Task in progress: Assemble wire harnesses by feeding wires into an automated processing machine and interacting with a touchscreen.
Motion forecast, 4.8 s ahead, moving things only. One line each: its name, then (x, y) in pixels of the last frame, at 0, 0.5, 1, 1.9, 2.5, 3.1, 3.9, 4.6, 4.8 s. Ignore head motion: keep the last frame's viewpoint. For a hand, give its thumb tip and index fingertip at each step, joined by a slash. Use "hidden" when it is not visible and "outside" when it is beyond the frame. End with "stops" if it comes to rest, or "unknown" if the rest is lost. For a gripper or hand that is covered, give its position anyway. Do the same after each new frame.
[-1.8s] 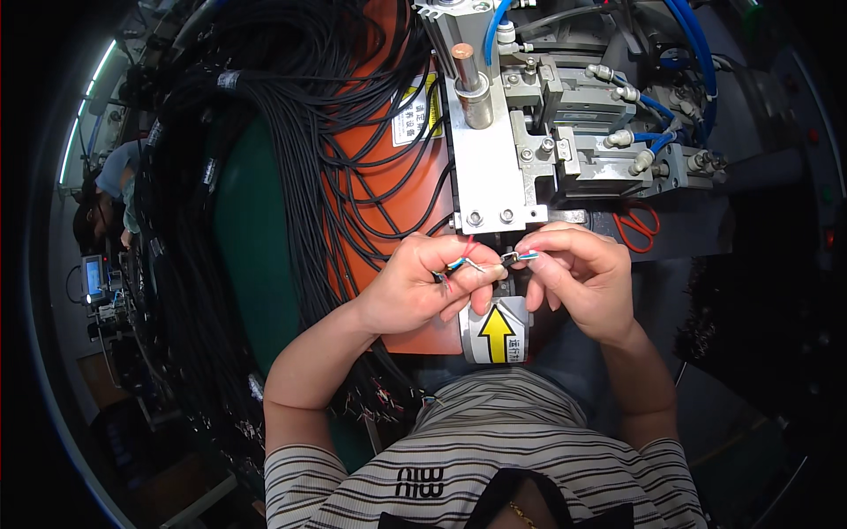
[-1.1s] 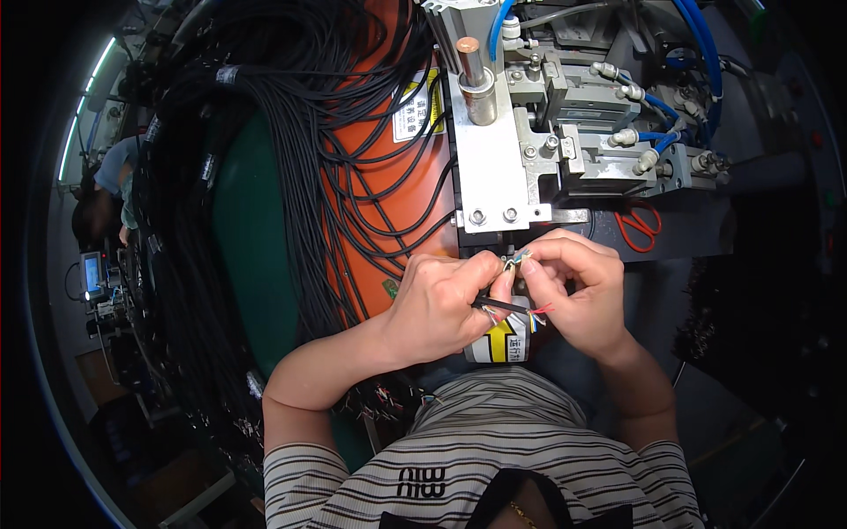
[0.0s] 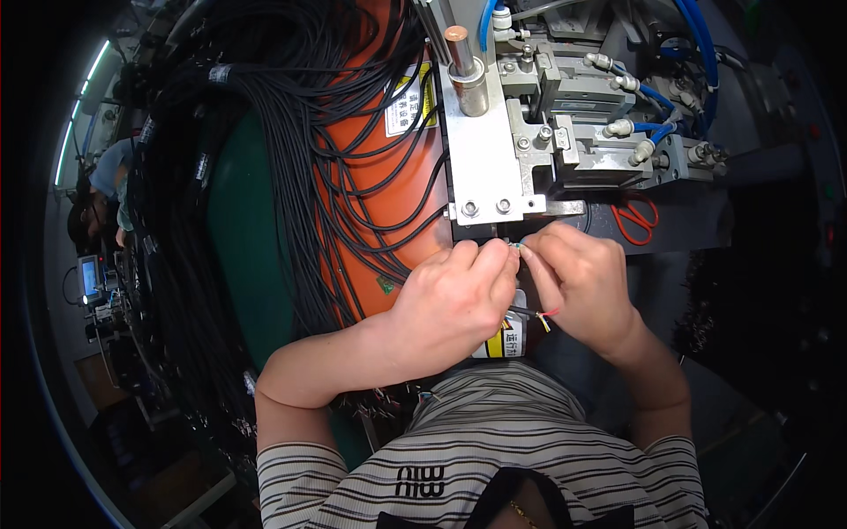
black cable with colored wire ends: (511, 247) (495, 251) (420, 232) stops
black cable with colored wire ends: (524, 311) (492, 308) (495, 269) (502, 258) (510, 260) (506, 266) (507, 262) (499, 254) (505, 248)
black cable with colored wire ends: hidden hidden (452, 309) (452, 293) (452, 281) (479, 314) (470, 304) hidden hidden
left hand: (488, 291)/(508, 252) (458, 284)/(482, 256) (467, 271)/(477, 248) (493, 274)/(499, 258) (495, 276)/(502, 288) (496, 283)/(495, 276) (497, 278)/(501, 264) (475, 297)/(507, 255) (481, 295)/(513, 252)
right hand: (530, 252)/(531, 248) (526, 249)/(530, 244) (517, 284)/(509, 245) (531, 254)/(505, 241) (527, 258)/(511, 247) (531, 259)/(523, 248) (531, 261)/(534, 254) (528, 256)/(529, 249) (531, 256)/(530, 246)

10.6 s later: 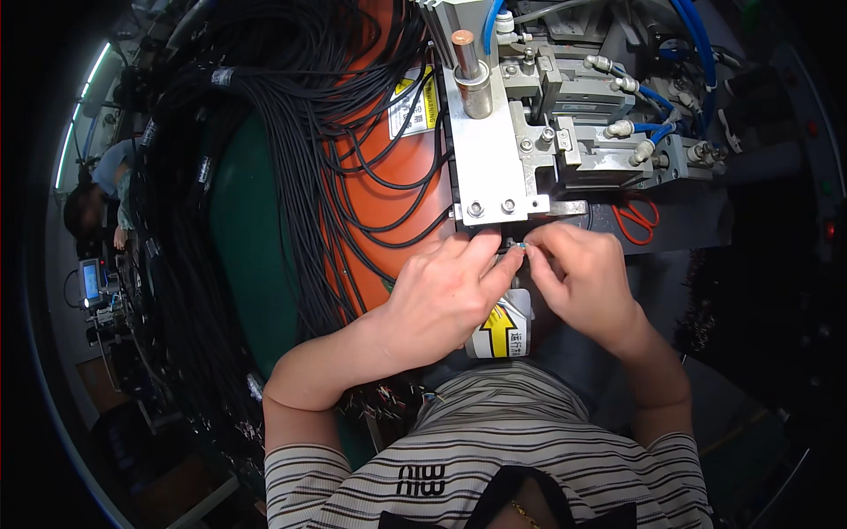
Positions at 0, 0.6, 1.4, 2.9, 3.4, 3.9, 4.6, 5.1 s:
black cable with colored wire ends: (506, 250) (471, 255) (429, 235) stops
black cable with colored wire ends: hidden (447, 300) (507, 256) (513, 258) stops
left hand: (486, 287)/(513, 249) (455, 272)/(463, 245) (490, 272)/(494, 265) (505, 274)/(506, 261) (498, 270)/(503, 260) (501, 271)/(504, 260) (505, 279)/(507, 280) (494, 274)/(508, 254)
right hand: (533, 246)/(536, 240) (496, 297)/(496, 267) (534, 256)/(520, 240) (531, 261)/(516, 241) (538, 256)/(523, 237) (532, 258)/(548, 239) (532, 261)/(523, 251) (538, 258)/(540, 255)

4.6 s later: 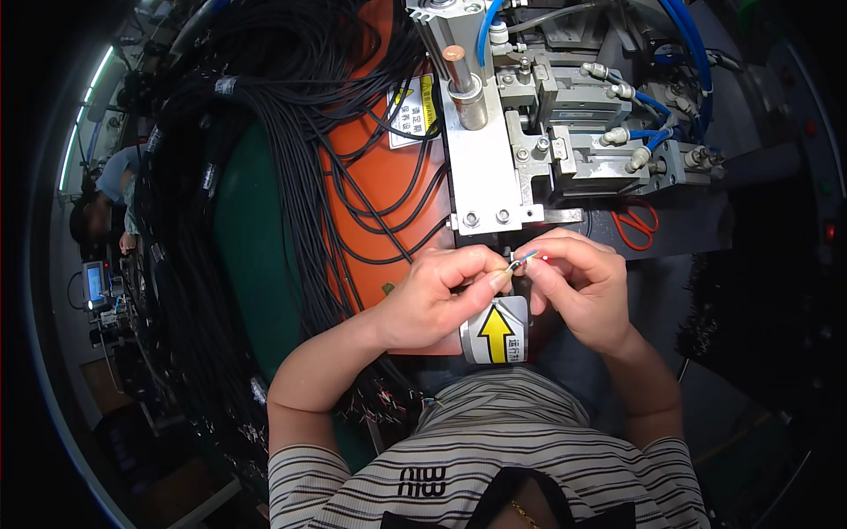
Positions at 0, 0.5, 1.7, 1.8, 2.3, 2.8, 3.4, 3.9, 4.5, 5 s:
black cable with colored wire ends: (511, 266) (512, 261) (504, 259) (507, 258) (515, 256) (513, 258) (513, 258) (489, 259) (413, 240) (413, 240)
left hand: (501, 284)/(503, 285) (491, 279)/(504, 259) (483, 290)/(513, 260) (483, 293)/(513, 259) (494, 292)/(507, 262) (487, 295)/(507, 259) (482, 303)/(509, 258) (452, 286)/(467, 256) (293, 116)/(299, 130) (284, 70)/(298, 90)
right hand: (527, 266)/(519, 257) (534, 263)/(536, 261) (533, 264)/(531, 256) (531, 267)/(531, 256) (532, 259)/(535, 257) (532, 259)/(532, 251) (529, 258)/(531, 248) (535, 253)/(536, 250) (351, 317)/(346, 252) (298, 241)/(332, 211)

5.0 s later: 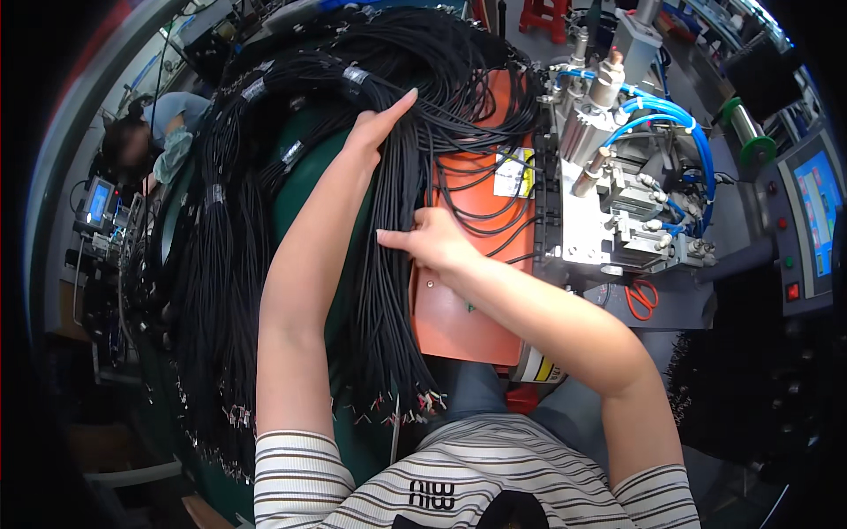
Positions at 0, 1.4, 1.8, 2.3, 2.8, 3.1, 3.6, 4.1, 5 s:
bundle of black cables: (396, 198) (487, 223) (486, 225) (486, 224) (491, 223) (491, 222) (488, 223) stops
left hand: (413, 94)/(403, 116) (513, 331)/(544, 293) (545, 327)/(559, 299) (537, 329)/(558, 296) (553, 327)/(566, 297) (546, 318)/(561, 293) (538, 329)/(559, 300) (545, 317)/(552, 304) (542, 322)/(561, 298)
right hand: (379, 240)/(407, 229) (562, 337)/(537, 339) (626, 317)/(559, 332) (571, 320)/(570, 289) (577, 308)/(567, 290) (581, 310)/(570, 294) (577, 307)/(569, 297) stops

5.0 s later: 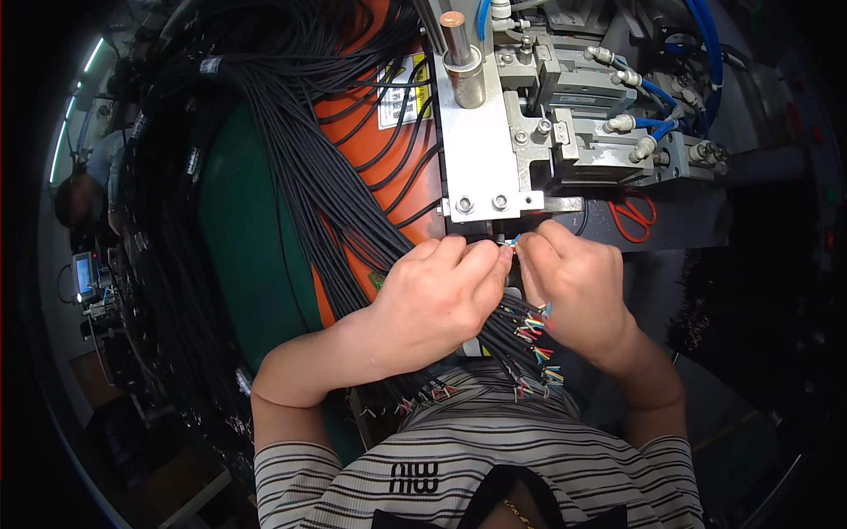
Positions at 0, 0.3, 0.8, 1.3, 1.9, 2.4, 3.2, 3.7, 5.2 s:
bundle of black cables: (333, 198) (329, 198) (317, 198) (321, 201) (324, 199) (327, 200) (324, 199) (327, 199) (296, 165)
black cable with colored wire ends: (503, 245) (502, 242) (406, 188) (406, 188) (406, 188) (406, 188) (406, 188) (406, 188) hidden
black cable with colored wire ends: hidden hidden hidden (507, 259) (509, 256) (506, 262) (502, 252) (499, 250) (424, 225)
left hand: (479, 288)/(500, 252) (481, 285)/(500, 247) (439, 275)/(453, 239) (463, 308)/(484, 256) (486, 283)/(498, 252) (486, 296)/(495, 262) (475, 311)/(491, 248) (472, 303)/(508, 252) (478, 285)/(480, 260)
right hand: (524, 255)/(525, 246) (527, 244)/(527, 239) (534, 269)/(528, 249) (533, 258)/(522, 233) (524, 253)/(513, 238) (527, 264)/(507, 252) (525, 252)/(528, 251) (522, 252)/(525, 245) (501, 267)/(499, 240)

